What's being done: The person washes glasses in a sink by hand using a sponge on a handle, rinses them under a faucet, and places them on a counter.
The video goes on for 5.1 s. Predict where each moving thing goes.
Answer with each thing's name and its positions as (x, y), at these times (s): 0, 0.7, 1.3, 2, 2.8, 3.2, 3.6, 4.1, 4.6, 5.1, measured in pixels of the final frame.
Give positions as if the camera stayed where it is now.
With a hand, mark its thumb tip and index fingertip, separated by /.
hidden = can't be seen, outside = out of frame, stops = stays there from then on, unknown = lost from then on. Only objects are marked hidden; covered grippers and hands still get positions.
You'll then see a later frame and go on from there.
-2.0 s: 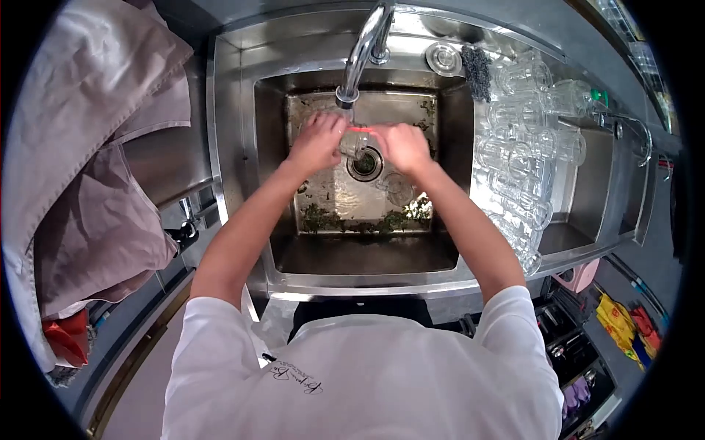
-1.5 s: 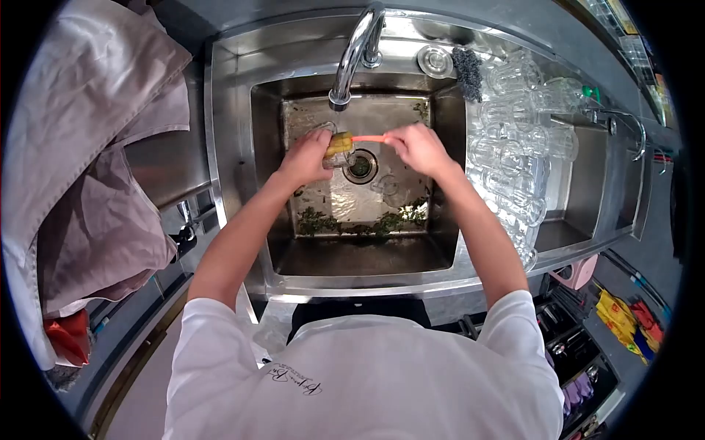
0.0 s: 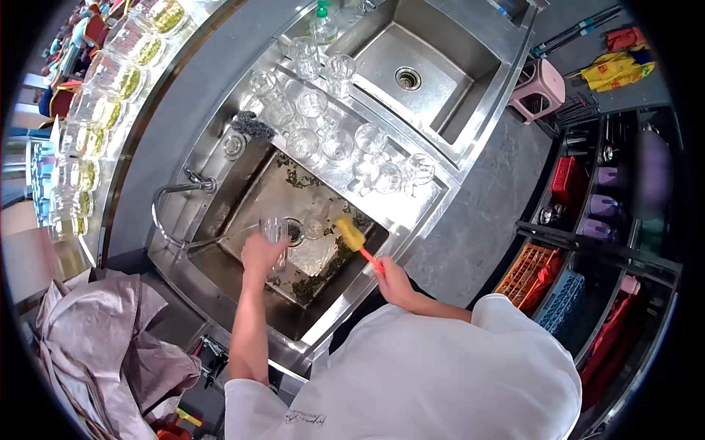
yellow sponge brush with orange handle: (358, 243) (448, 64) (389, 71) (450, 77) (364, 243) (351, 246) (352, 230) (285, 225) (243, 236) (221, 235)
clear glass mug: (273, 242) (399, 92) (385, 90) (289, 128) stops
clear glass mug: (315, 228) (315, 228) (315, 228) (315, 228) (261, 219) (223, 214) (206, 229) (204, 250) (226, 261) (221, 233)
left hand: (288, 248)/(263, 244) (410, 114)/(381, 81) (396, 109)/(364, 88) (293, 243)/(287, 235) (276, 229)/(272, 235) (233, 226)/(230, 221) (223, 235)/(228, 239) (216, 250)/(217, 264) (240, 254)/(239, 261) (229, 242)/(227, 251)
right hand: (374, 271)/(378, 264) (441, 99)/(426, 91) (395, 106)/(380, 88) (438, 113)/(432, 101) (367, 275)/(361, 280) (362, 278)/(355, 280) (369, 262)/(362, 266) (308, 239)/(316, 250) (259, 222)/(261, 220) (233, 225)/(238, 219)

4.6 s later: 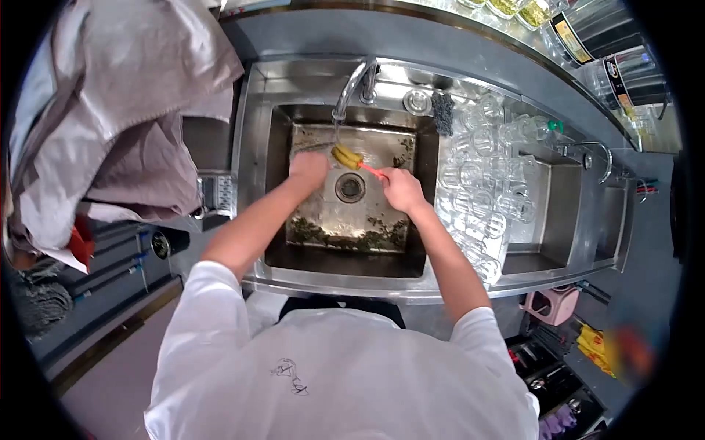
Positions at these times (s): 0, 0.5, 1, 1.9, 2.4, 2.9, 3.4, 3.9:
yellow sponge brush with orange handle: (358, 164) (352, 145) (350, 146) (384, 147) (391, 196) (384, 239) (401, 278) (433, 299)
clear glass mug: (314, 157) (340, 138) (336, 141) (327, 145) (308, 174) (303, 175) (491, 262) (531, 245)
left hand: (330, 167)/(319, 169) (337, 151)/(321, 152) (327, 152)/(315, 157) (325, 134)/(316, 153) (331, 183)/(322, 177) (316, 200)/(316, 197) (478, 280)/(459, 287) (532, 263)/(530, 271)
right hand: (386, 175)/(384, 174) (375, 153)/(379, 154) (366, 158)/(366, 159) (402, 169)/(402, 171) (391, 222)/(389, 224) (380, 251)/(376, 263) (397, 294)/(387, 305) (427, 334)/(423, 314)

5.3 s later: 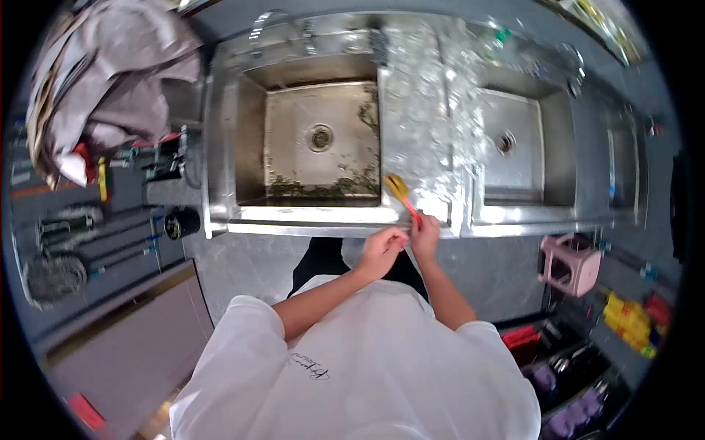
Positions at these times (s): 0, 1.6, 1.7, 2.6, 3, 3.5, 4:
clear glass mug with tea leaves: hidden hidden hidden (193, 75) (231, 127) (274, 149) (286, 163)
clear glass mug with tea leaves: hidden hidden hidden (195, 38) (276, 110) (317, 158) (331, 172)

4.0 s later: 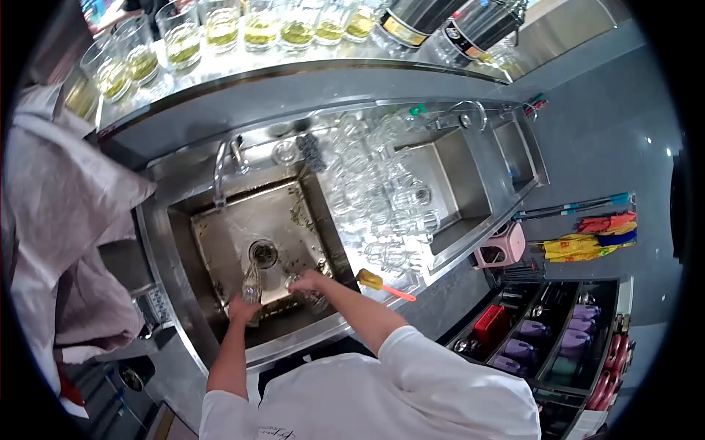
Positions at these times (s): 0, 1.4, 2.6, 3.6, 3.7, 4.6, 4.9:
clear glass mug with tea leaves: (251, 293) (259, 294) (256, 278) (235, 219) (233, 221) (237, 213) (236, 222)
clear glass mug with tea leaves: (305, 288) (296, 289) (287, 280) (302, 300) (306, 299) (293, 290) (301, 297)
left hand: (262, 306)/(242, 295) (247, 284)/(261, 293) (254, 264)/(259, 270) (246, 228)/(217, 210) (248, 227)/(218, 211) (244, 226)/(221, 198) (241, 238)/(224, 210)
right hand: (290, 291)/(302, 287) (281, 278)/(287, 291) (283, 263)/(285, 282) (296, 287)/(300, 295) (297, 288)/(303, 296) (296, 276)/(294, 283) (296, 283)/(294, 289)

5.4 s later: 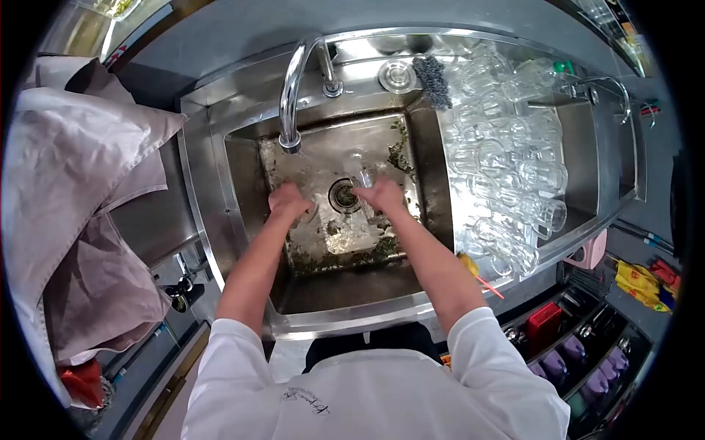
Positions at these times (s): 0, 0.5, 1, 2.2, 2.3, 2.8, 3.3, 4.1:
clear glass mug with tea leaves: (292, 194) (296, 164) (290, 170) stops
clear glass mug with tea leaves: (361, 176) (341, 143) (326, 166) (323, 161) stops
clear glass mug with tea leaves: hidden hidden hidden outside outside outside (77, 207) (327, 276)
clear glass mug with tea leaves: hidden hidden hidden outside outside outside hidden (378, 267)
left hand: (308, 208)/(290, 186) (313, 168)/(289, 152) (307, 179)/(276, 174) outside/(91, 8) outside/(96, 7) outside/(90, 22) (127, 236)/(84, 210) (322, 286)/(317, 258)
right hand: (351, 197)/(375, 195) (331, 158)/(347, 129) (321, 178)/(335, 146) unknown

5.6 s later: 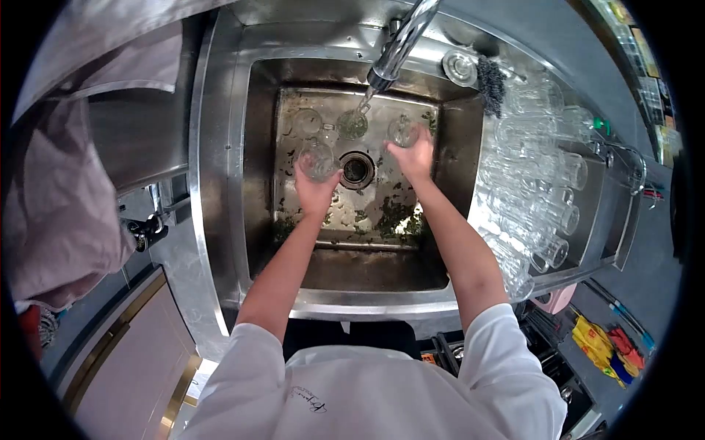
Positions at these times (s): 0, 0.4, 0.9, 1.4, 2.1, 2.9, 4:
clear glass mug with tea leaves: (317, 161) (328, 150) stops
clear glass mug with tea leaves: (403, 132) (386, 111) (391, 114) stops
left hand: (341, 172)/(310, 157) (343, 161)/(316, 146) (342, 191)/(319, 172) unknown
right hand: (388, 144)/(414, 124) (375, 120)/(401, 97) (380, 193)/(396, 178) unknown

